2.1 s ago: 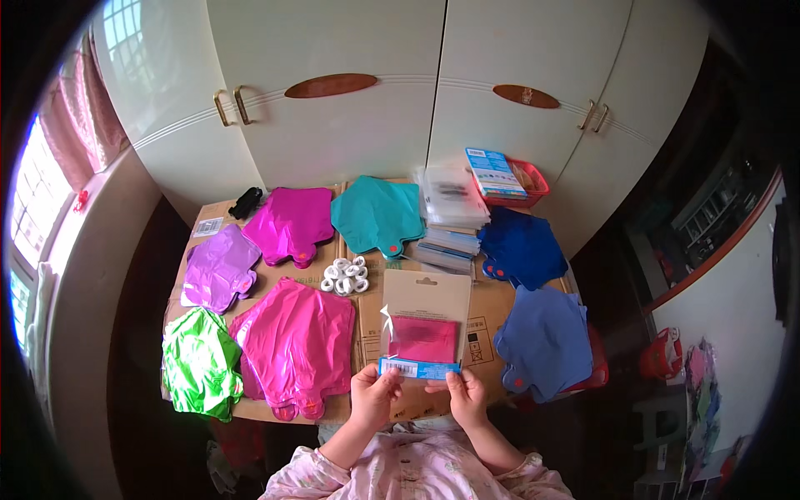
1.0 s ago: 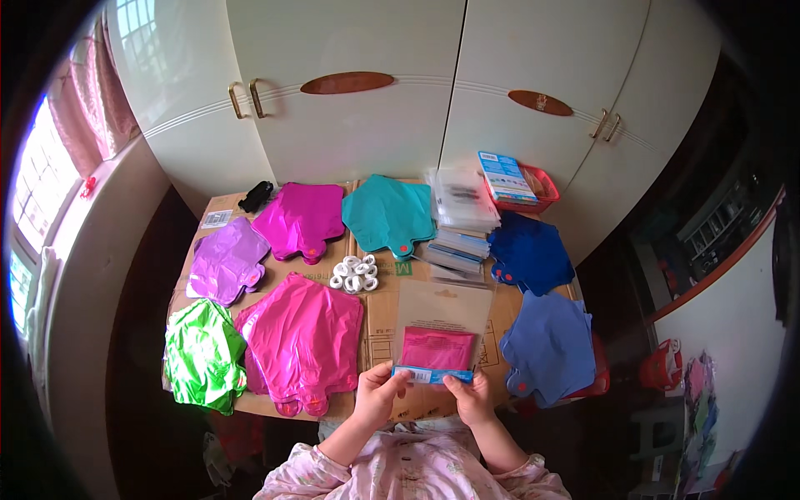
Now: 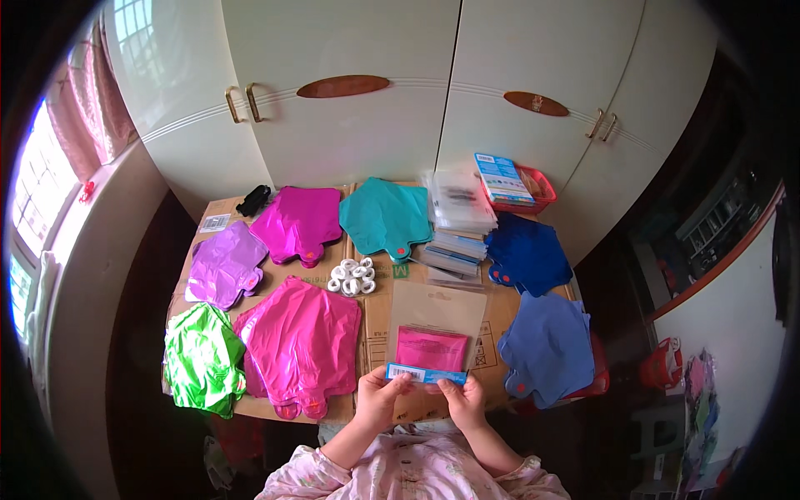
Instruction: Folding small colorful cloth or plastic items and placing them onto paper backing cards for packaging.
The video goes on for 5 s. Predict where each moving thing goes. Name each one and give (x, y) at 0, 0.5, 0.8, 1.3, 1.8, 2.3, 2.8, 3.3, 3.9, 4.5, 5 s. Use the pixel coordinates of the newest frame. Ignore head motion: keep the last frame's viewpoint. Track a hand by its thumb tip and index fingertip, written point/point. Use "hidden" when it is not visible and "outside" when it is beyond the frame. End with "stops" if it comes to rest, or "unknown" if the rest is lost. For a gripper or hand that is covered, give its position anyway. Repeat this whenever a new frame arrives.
clear packet with folded pink balloons and blue barcode label: (432, 340) (423, 334) (416, 339) (405, 374) (404, 380) (406, 375) (421, 378) (413, 363) (416, 363) (421, 355) (419, 338)
left hand: (407, 375)/(407, 373) (399, 373)/(397, 368) (407, 379)/(404, 366) (375, 398)/(379, 393) (371, 403)/(374, 396) (378, 407)/(379, 400) (395, 418)/(392, 417) (402, 393)/(401, 389) (398, 409)/(403, 392) (404, 402)/(410, 386) (411, 384)/(415, 369)
right hand: (439, 380)/(439, 371) (438, 385)/(448, 358) (422, 391)/(436, 368) (462, 357)/(456, 351) (464, 367)/(458, 366) (455, 357)/(463, 350) (466, 346)/(472, 344) (440, 347)/(441, 329) (443, 363)/(440, 356) (445, 352)/(448, 350) (466, 275)/(462, 274)

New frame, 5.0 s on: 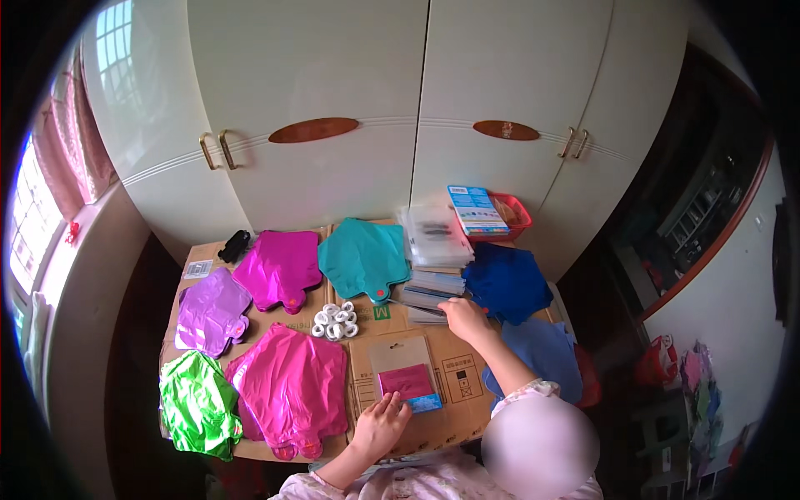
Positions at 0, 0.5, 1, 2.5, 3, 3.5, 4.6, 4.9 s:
left hand: (401, 418)/(403, 404) (399, 426)/(400, 406) (397, 420)/(398, 408) (400, 428)/(402, 418) (401, 427)/(400, 421) (398, 426)/(401, 418) (419, 440)/(423, 423) (430, 437)/(430, 430)
right hand: (447, 309)/(443, 308) (448, 303)/(448, 307) (450, 302)/(450, 306) (437, 428)/(436, 410) (435, 418)/(426, 366) (434, 418)/(428, 369) (437, 408)/(426, 389) (434, 409)/(425, 391)

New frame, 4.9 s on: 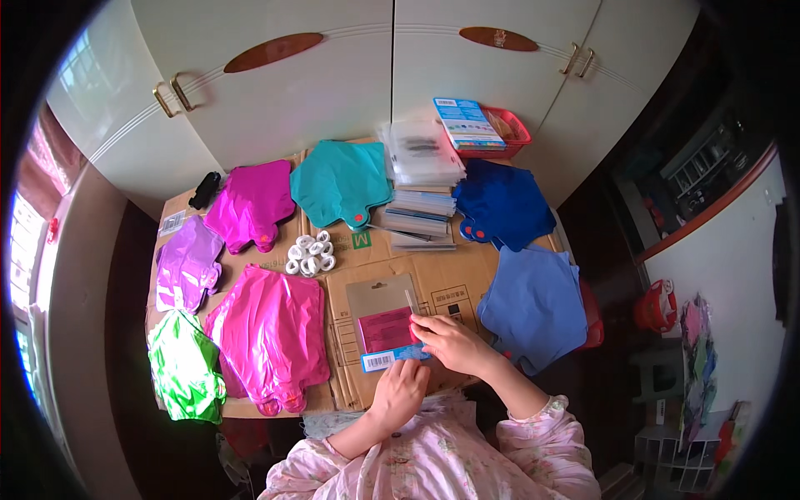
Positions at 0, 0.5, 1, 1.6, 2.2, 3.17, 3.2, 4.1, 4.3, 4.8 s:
clear packet with folded pink balloons and blue barcode label: (386, 324) (386, 324) (382, 333) (385, 349) (379, 347) (413, 353) (419, 367) (431, 395) (431, 398) (625, 297)
thin clear plastic straw: (409, 302) (410, 304) (406, 312) (407, 326) (401, 324) hidden hidden hidden hidden hidden
left hand: (423, 381)/(422, 373) (424, 378)/(423, 374) (307, 382)/(307, 384) (362, 413)/(366, 405) (362, 390)/(355, 387) (383, 382)/(385, 377) (386, 380)/(389, 376) (406, 402)/(396, 375) (404, 398)/(397, 378) (360, 357)/(360, 354)
right hand: (426, 350)/(415, 329) (428, 352)/(423, 349) (426, 373)/(420, 363) (428, 405)/(427, 387) (411, 376)/(416, 359) (447, 377)/(444, 372) (451, 378)/(448, 371) (451, 394)/(453, 375) (452, 396)/(452, 380) (622, 323)/(619, 321)

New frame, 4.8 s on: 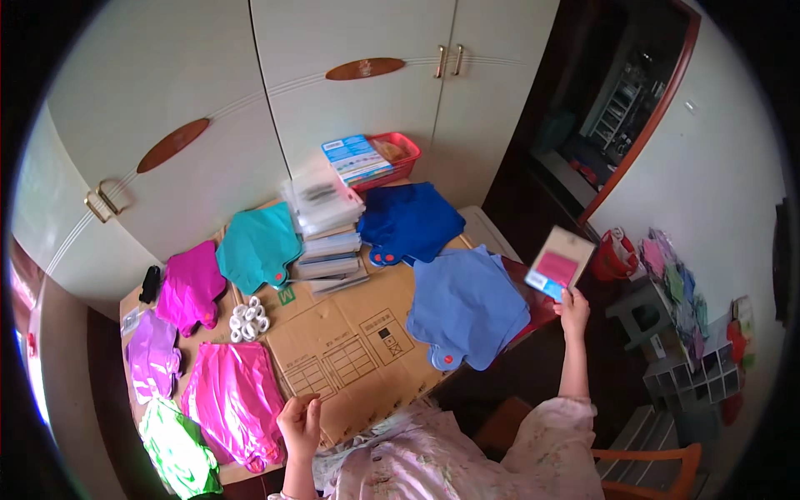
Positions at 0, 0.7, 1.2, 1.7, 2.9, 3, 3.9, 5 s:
clear packet with folded pink balloons and blue barcode label: (559, 264) (537, 294) (542, 306) hidden hidden hidden hidden hidden
pink star foil balloon: (235, 397) (235, 397) (235, 397) (235, 397) (235, 397) (235, 397) (229, 399) (248, 309)
left hand: (315, 400)/(314, 398) (304, 440)/(308, 439) (304, 439)/(306, 440) (309, 441)/(311, 443) (287, 499)/(285, 496) (296, 499)/(293, 496) (248, 463)/(238, 453) (266, 440)/(238, 426)
right hand: (565, 289)/(562, 288) (546, 302)/(550, 298) (535, 309)/(542, 303) (526, 305)/(527, 309) (268, 457)/(252, 446) (256, 458)/(238, 442) (250, 437)/(252, 429) (264, 264)/(256, 267)

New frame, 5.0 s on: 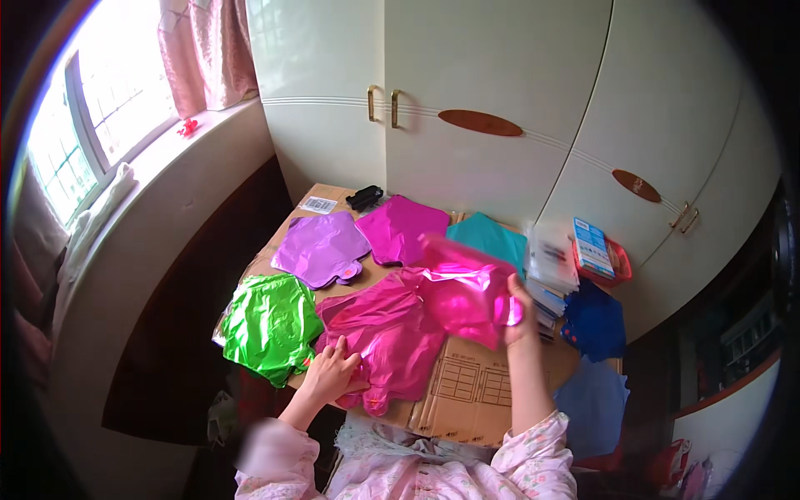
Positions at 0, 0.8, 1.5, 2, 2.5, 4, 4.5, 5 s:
pink star foil balloon: (468, 291) (493, 376) (493, 388) stops
light blue star foil balloon: (591, 404) (591, 404) (591, 404) (591, 404) (599, 405) (601, 321) (598, 319) (614, 324)
dark blue star foil balloon: (595, 320) (595, 320) (595, 320) (595, 320) (595, 320) (595, 320) (562, 315) (584, 312)
left hand: (367, 386)/(354, 357) (408, 384)/(412, 364) (452, 413)/(471, 390) (508, 362)/(511, 348) (544, 408)/(560, 396) (545, 230)/(550, 224) (555, 299)/(558, 295) (560, 320)/(560, 318)
right hand: (514, 273)/(502, 269) (452, 419)/(456, 410) (543, 370)/(548, 360) (545, 410)/(558, 401) (557, 405)/(561, 410) (563, 311)/(566, 315) (562, 308)/(564, 310) (598, 310)/(597, 310)

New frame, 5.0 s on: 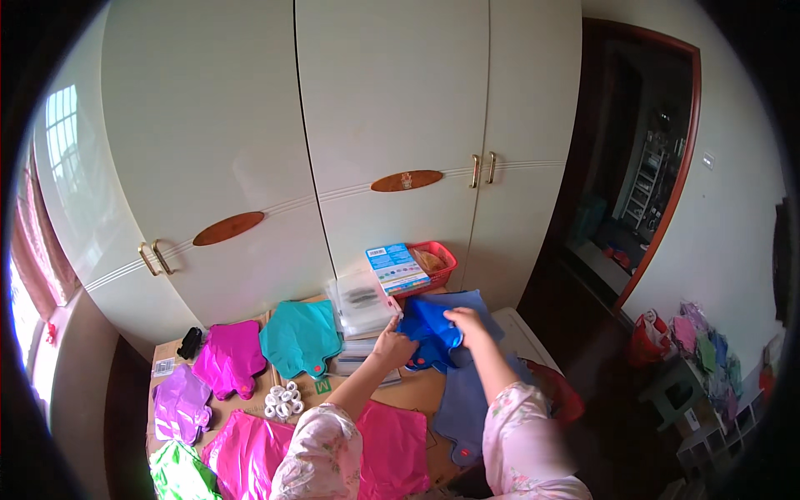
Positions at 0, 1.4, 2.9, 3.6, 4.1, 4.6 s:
light blue star foil balloon: (470, 312) (451, 322) (325, 228) (287, 330) stops
dark blue star foil balloon: (429, 325) (406, 329) (309, 250) (251, 349) (254, 345) (265, 353)
teal star foil balloon: (300, 336) (300, 336) (300, 336) (300, 336) (300, 368) (302, 366)
left hand: (409, 349)/(410, 345) (408, 358)/(408, 349) (356, 369)/(357, 345) (280, 384)/(280, 379) (288, 376)/(289, 362) (288, 377)/(290, 361)
right hand: (444, 313)/(444, 313) (403, 336)/(411, 334) (311, 272)/(306, 269) (300, 367)/(301, 362) (300, 361)/(307, 355) (297, 361)/(307, 355)

